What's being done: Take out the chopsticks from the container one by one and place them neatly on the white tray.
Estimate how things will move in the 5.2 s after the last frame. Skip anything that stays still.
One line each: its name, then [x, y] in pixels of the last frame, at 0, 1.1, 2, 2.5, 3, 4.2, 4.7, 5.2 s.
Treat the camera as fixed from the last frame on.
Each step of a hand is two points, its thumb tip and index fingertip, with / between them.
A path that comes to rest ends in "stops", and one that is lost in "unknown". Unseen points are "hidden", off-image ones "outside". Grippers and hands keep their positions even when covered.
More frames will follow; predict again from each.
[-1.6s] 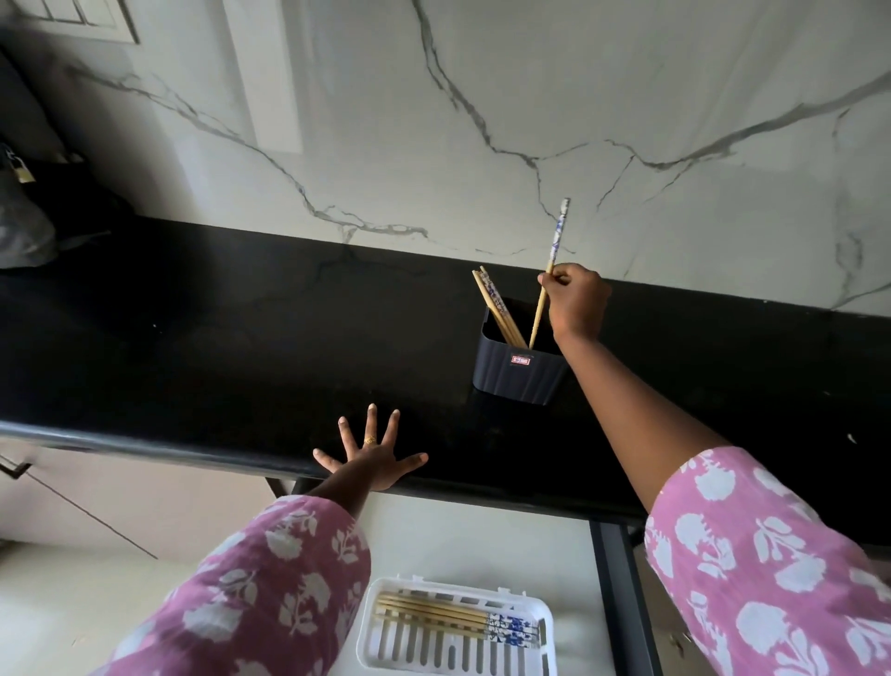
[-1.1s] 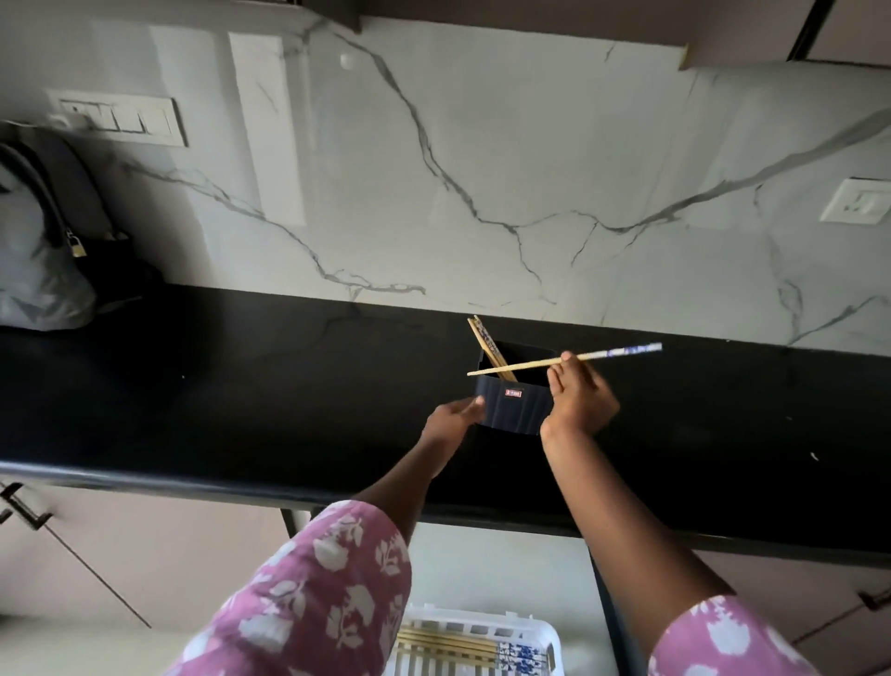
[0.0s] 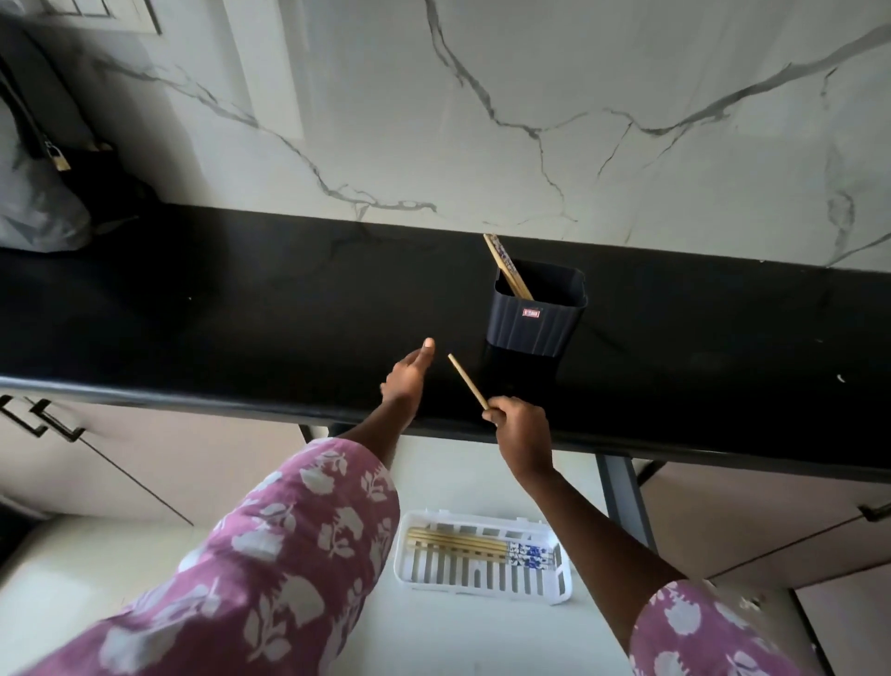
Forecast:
wooden chopstick with blue-patterned end: [484, 403] [477, 560] [472, 575] stops
wooden chopstick with blue-patterned end: hidden hidden hidden [514, 275] [536, 260] [477, 549] stops
left hand: [431, 340]/[433, 349] [457, 411]/[425, 368] stops
right hand: [489, 410]/[487, 409] [466, 585]/[464, 573] [523, 272]/[520, 276] [520, 273]/[523, 270] [530, 248]/[536, 250] [466, 545]/[468, 553] [450, 542]/[460, 565] [465, 547]/[455, 549]

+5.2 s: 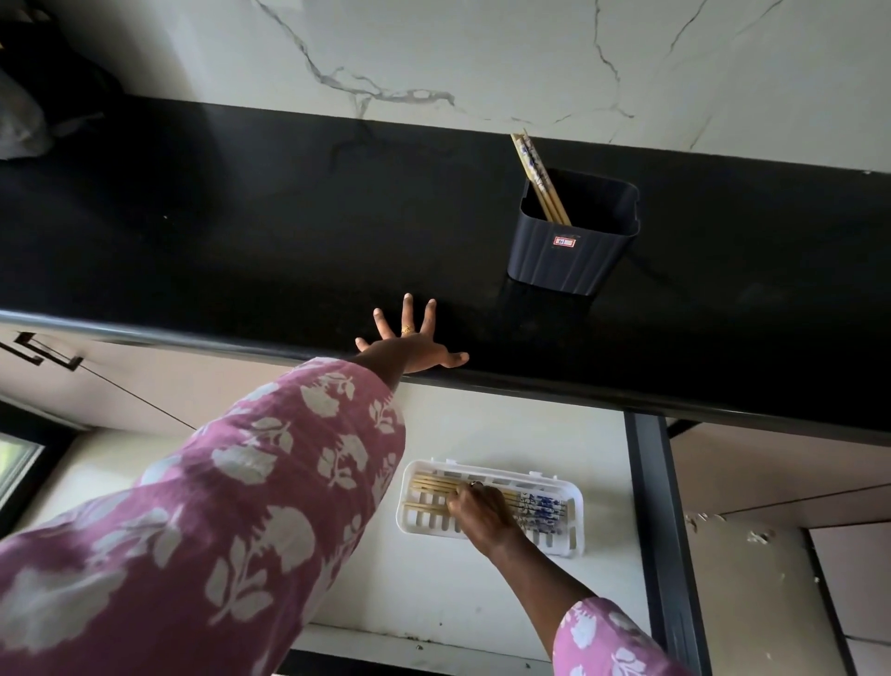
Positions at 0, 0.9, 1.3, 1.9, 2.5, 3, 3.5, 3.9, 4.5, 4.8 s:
wooden chopstick with blue-patterned end: hidden hidden [546, 183] [554, 169] [715, 85] [598, 229] [532, 299] [497, 396] [483, 508] [485, 506]
left hand: [470, 359]/[434, 304] [471, 357]/[434, 306] [470, 359]/[435, 305] [469, 357]/[434, 304] [505, 248]/[507, 276] [522, 184]/[540, 191] [498, 234]/[509, 251] [451, 308]/[427, 300] [472, 363]/[436, 304] [471, 363]/[435, 304]
right hand: [472, 500]/[462, 499] [560, 214]/[563, 228] [540, 187]/[549, 183] [554, 155]/[553, 162] [747, 52]/[742, 55] [650, 242]/[640, 267] [549, 302]/[540, 298] [513, 406]/[502, 401] [504, 503]/[495, 504] [476, 499]/[477, 501]

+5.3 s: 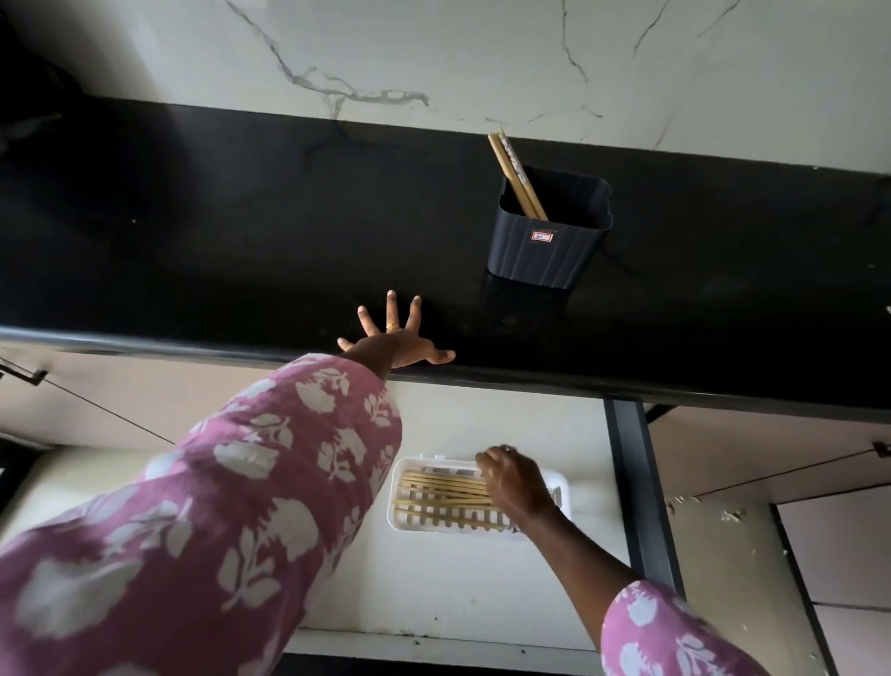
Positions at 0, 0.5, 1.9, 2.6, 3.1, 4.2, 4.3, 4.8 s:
wooden chopstick with blue-patterned end: hidden hidden [585, 74] [479, 413] [470, 512] [472, 511] [472, 511] hidden
right hand: [497, 488]/[492, 494] [556, 246]/[545, 246] [579, 85]/[582, 84] [479, 418]/[477, 416] [476, 502]/[475, 501] [528, 270]/[528, 283] [542, 229]/[542, 241] [519, 191]/[531, 179]

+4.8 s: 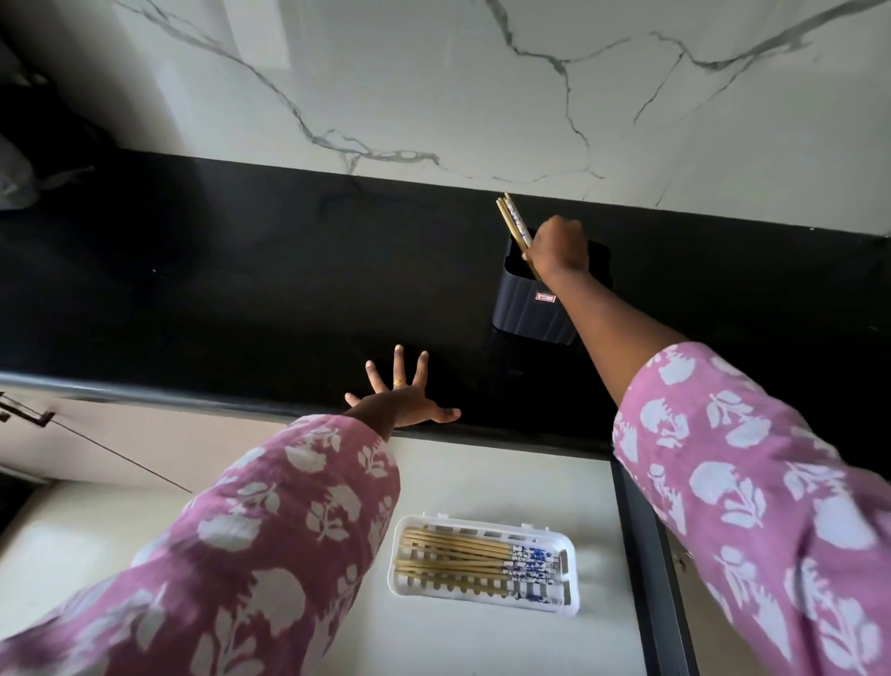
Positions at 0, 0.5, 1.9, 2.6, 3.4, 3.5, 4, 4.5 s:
wooden chopstick with blue-patterned end: [529, 254] [528, 252] [479, 531] [472, 576] hidden hidden hidden hidden
right hand: [526, 255]/[537, 243] [527, 254]/[537, 241] [473, 531]/[473, 537] [476, 571]/[481, 589] [531, 329]/[531, 340] [539, 302]/[541, 311] [546, 242]/[548, 238] [529, 239]/[533, 233]

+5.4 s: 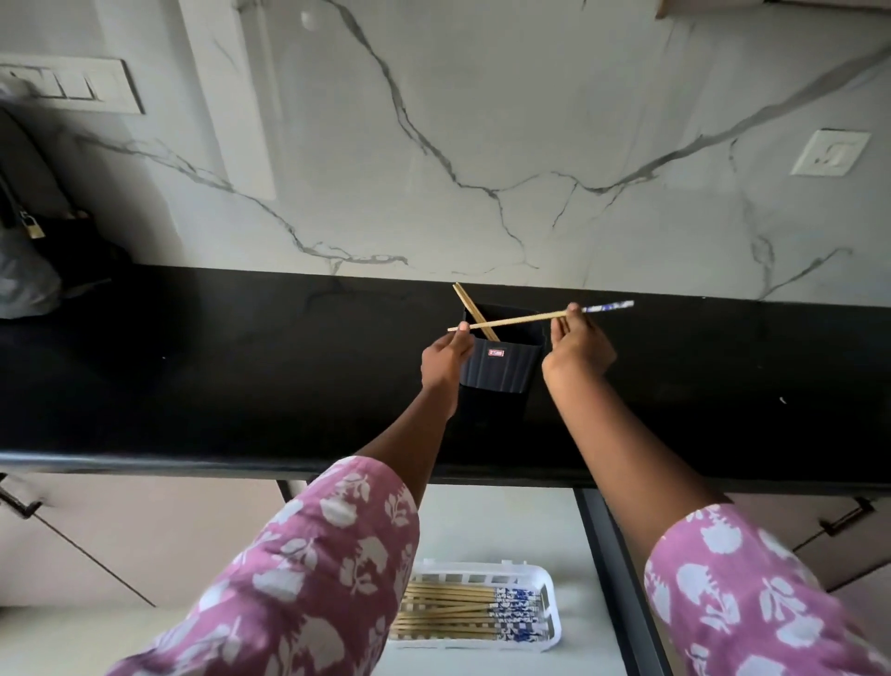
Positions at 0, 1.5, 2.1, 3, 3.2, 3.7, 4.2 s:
wooden chopstick with blue-patterned end: [542, 316] [466, 545] [465, 601] hidden hidden hidden hidden
left hand: [468, 328]/[475, 340] [428, 430]/[394, 410] [437, 450]/[400, 408] stops
right hand: [570, 304]/[567, 307] [461, 549]/[459, 545] [473, 595]/[469, 605] [498, 391]/[497, 395] [499, 343]/[496, 345] [496, 316]/[495, 315] [493, 326]/[488, 330]

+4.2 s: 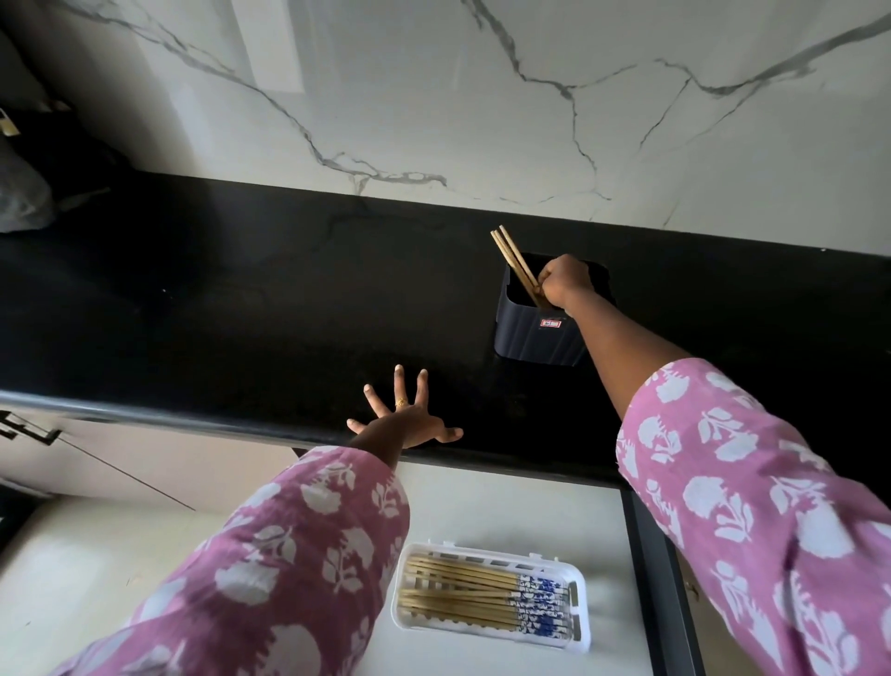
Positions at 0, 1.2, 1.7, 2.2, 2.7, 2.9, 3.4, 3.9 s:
wooden chopstick with blue-patterned end: [533, 279] [489, 461] [480, 597] [482, 599] hidden hidden hidden hidden
right hand: [550, 283]/[542, 286] [491, 470]/[486, 461] [495, 592]/[484, 596] [478, 581]/[477, 586] [489, 579]/[480, 586] [512, 521]/[492, 518] [571, 320]/[562, 308] [526, 289]/[533, 288]

